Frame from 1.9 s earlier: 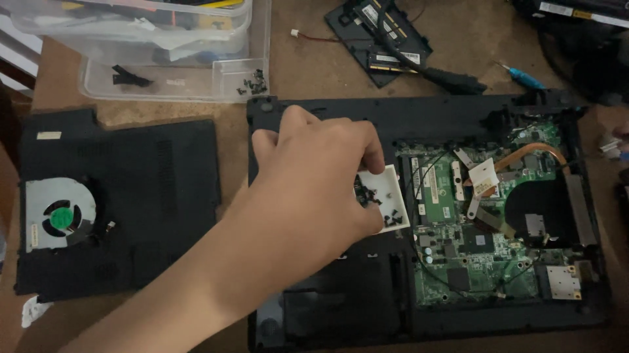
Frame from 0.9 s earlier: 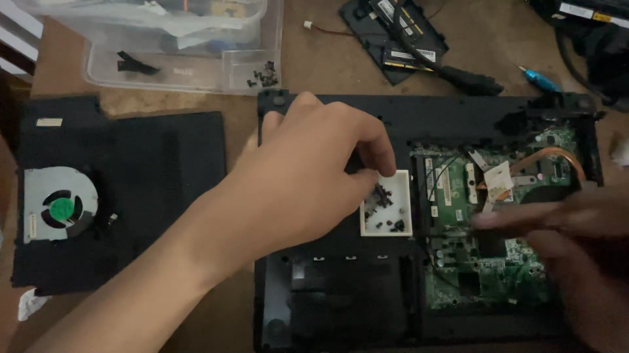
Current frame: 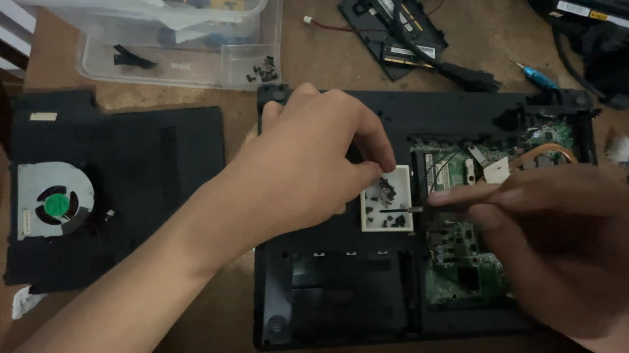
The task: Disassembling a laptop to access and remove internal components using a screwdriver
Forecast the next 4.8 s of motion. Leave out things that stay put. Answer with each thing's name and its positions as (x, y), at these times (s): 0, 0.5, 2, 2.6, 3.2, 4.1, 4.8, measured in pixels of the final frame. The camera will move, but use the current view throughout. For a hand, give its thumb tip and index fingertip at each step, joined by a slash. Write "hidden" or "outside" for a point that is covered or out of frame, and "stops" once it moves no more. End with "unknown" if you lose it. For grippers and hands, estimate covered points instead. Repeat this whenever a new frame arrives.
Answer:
black precision screwdriver: (462, 207) (451, 217) (514, 186) (504, 207) (465, 215) (490, 202) (483, 214)
left hand: (381, 167)/(390, 182) (377, 166)/(390, 182) (389, 185)/(401, 180) (394, 206)/(393, 214) (382, 198)/(393, 202) (396, 206)/(394, 211) (384, 218)/(391, 201)
right hand: (491, 215)/(504, 192) (474, 222)/(486, 200) (538, 165)/(506, 169) (533, 206)/(551, 190) (494, 226)/(504, 197) (527, 211)/(543, 178) (501, 232)/(490, 232)

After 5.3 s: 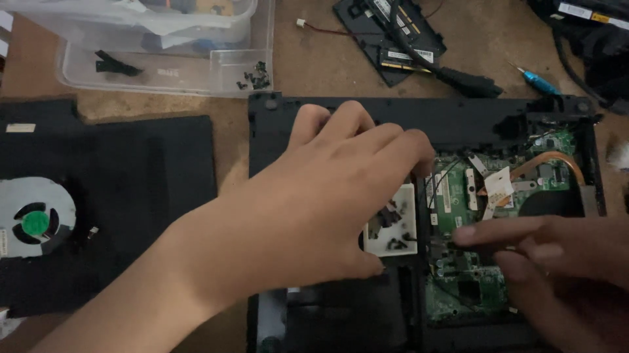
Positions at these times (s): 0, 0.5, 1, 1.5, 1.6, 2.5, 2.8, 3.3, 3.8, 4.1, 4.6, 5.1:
black precision screwdriver: (491, 248) (506, 242) (495, 239) (491, 243) (491, 243) (541, 244) (550, 240) (592, 296) (608, 311) outside outside outside
left hand: (383, 276)/(414, 189) (376, 270)/(419, 181) (381, 279)/(408, 187) (376, 279)/(403, 194) (377, 279)/(401, 195) (417, 215)/(391, 230) (411, 215)/(398, 235) (550, 268)/(529, 207) (559, 288)/(541, 238) (581, 286)/(542, 236) outside (589, 284)/(627, 281)
right hand: (530, 255)/(535, 229) (527, 248)/(526, 246) (525, 243)/(476, 231) (508, 244)/(464, 220) (509, 246)/(466, 221) (570, 253)/(593, 237) (584, 249)/(607, 232) (602, 265)/outside (612, 289)/outside outside outside outside

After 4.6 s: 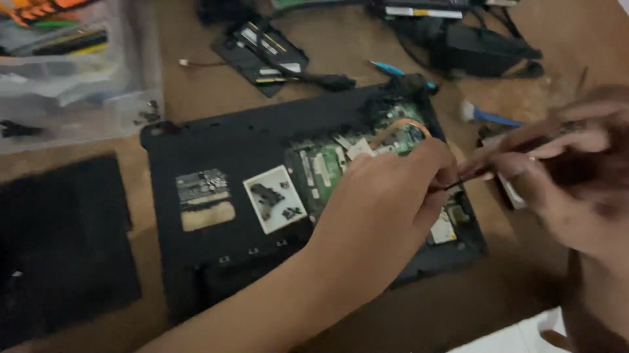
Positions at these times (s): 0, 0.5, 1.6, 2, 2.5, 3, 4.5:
black precision screwdriver: (496, 169) (508, 184) (488, 211) (491, 209) (492, 206) stops
left hand: (442, 181)/(438, 194) (440, 211)/(453, 199) (433, 224)/(440, 203) (451, 241)/(427, 241) (437, 234)/(409, 245) (442, 242)/(409, 259) (439, 246)/(428, 243)
right hand: (484, 149)/(476, 165) (485, 204)/(487, 180) (484, 230)/(469, 201) (486, 222)/(467, 203) (506, 224)/(500, 205) (518, 229)/(507, 206) (493, 231)/(474, 171)

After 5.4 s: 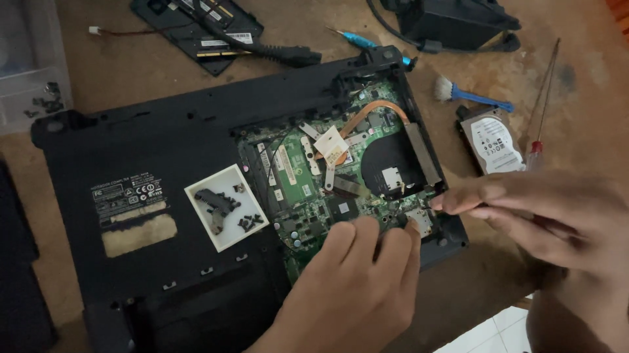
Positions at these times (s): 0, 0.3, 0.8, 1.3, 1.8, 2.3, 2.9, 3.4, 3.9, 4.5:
black precision screwdriver: (477, 206) (481, 201) (482, 200) (484, 194) (486, 197) (491, 190) (516, 162) (509, 102) (451, 61) (497, 56)
left hand: (420, 241)/(399, 249) (422, 248)/(410, 227) (418, 245)/(414, 224) (416, 248)/(416, 218) (419, 249)/(394, 256) (397, 198)/(403, 221) (414, 171)/(413, 188) (447, 154)/(441, 165) (407, 120)/(373, 107) (405, 138)/(404, 126)
right hand: (487, 221)/(474, 178) (481, 219)/(457, 184) (474, 227)/(464, 178) (474, 228)/(478, 170) (476, 215)/(457, 186) (458, 215)/(495, 143) (482, 184)/(555, 130) (455, 148)/(575, 48) (415, 147)/outside (434, 107)/outside

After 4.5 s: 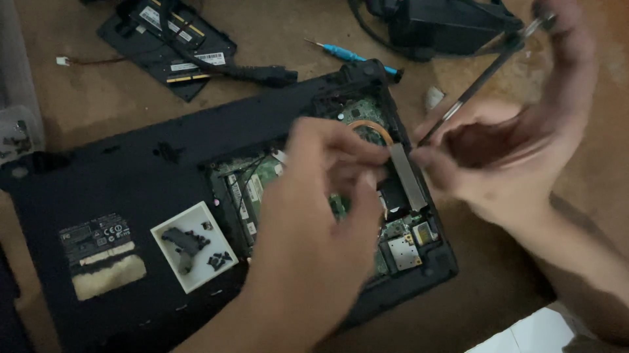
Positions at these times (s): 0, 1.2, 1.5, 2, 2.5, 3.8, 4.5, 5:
black precision screwdriver: (479, 83) (532, 62) (532, 60) (532, 60) (531, 60) (529, 55) (543, 70) (495, 154)
left hand: (373, 182)/(371, 170) (445, 251)/(446, 205) (420, 235)/(418, 193) (423, 263)/(423, 235) (419, 261)/(415, 247) (404, 325)/(397, 255) (410, 293)/(398, 270) (410, 275)/(375, 313)
right hand: (413, 134)/(556, 14) (475, 86)/(614, 11) (479, 80)/(500, 92) (476, 83)/(499, 96) (477, 83)/(498, 97) (477, 79)/(518, 88) (468, 109)/(540, 79) (437, 222)/(561, 90)

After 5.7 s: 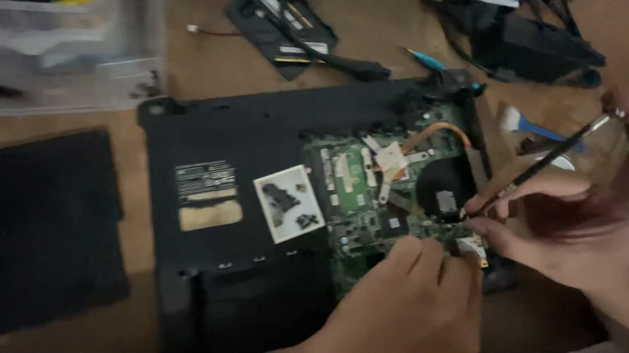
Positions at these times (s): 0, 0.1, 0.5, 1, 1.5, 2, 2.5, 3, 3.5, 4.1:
black precision screwdriver: (539, 165) (519, 143) (333, 124) (314, 129) (335, 136) (357, 164) (325, 187) (338, 148) (346, 149) (350, 152)
small white screw tray: (289, 204) (289, 204) (298, 201) (300, 199) (302, 203) stops
left hand: (491, 288)/(451, 300) (477, 290)/(448, 304) (261, 199)/(268, 181) (288, 239)/(272, 175) (289, 237)/(274, 185) (288, 240)/(268, 194) (290, 242)/(265, 190) (292, 248)/(276, 201) (291, 244)/(275, 203) (291, 242)/(272, 199)
right hand: (468, 217)/(492, 219) (452, 209)/(472, 195) (329, 190)/(341, 61) (319, 196)/(321, 76) (333, 195)/(346, 82) (369, 215)/(373, 105) (328, 227)/(329, 129) (332, 191)/(356, 88) (347, 199)/(364, 94) (348, 203)/(367, 99)

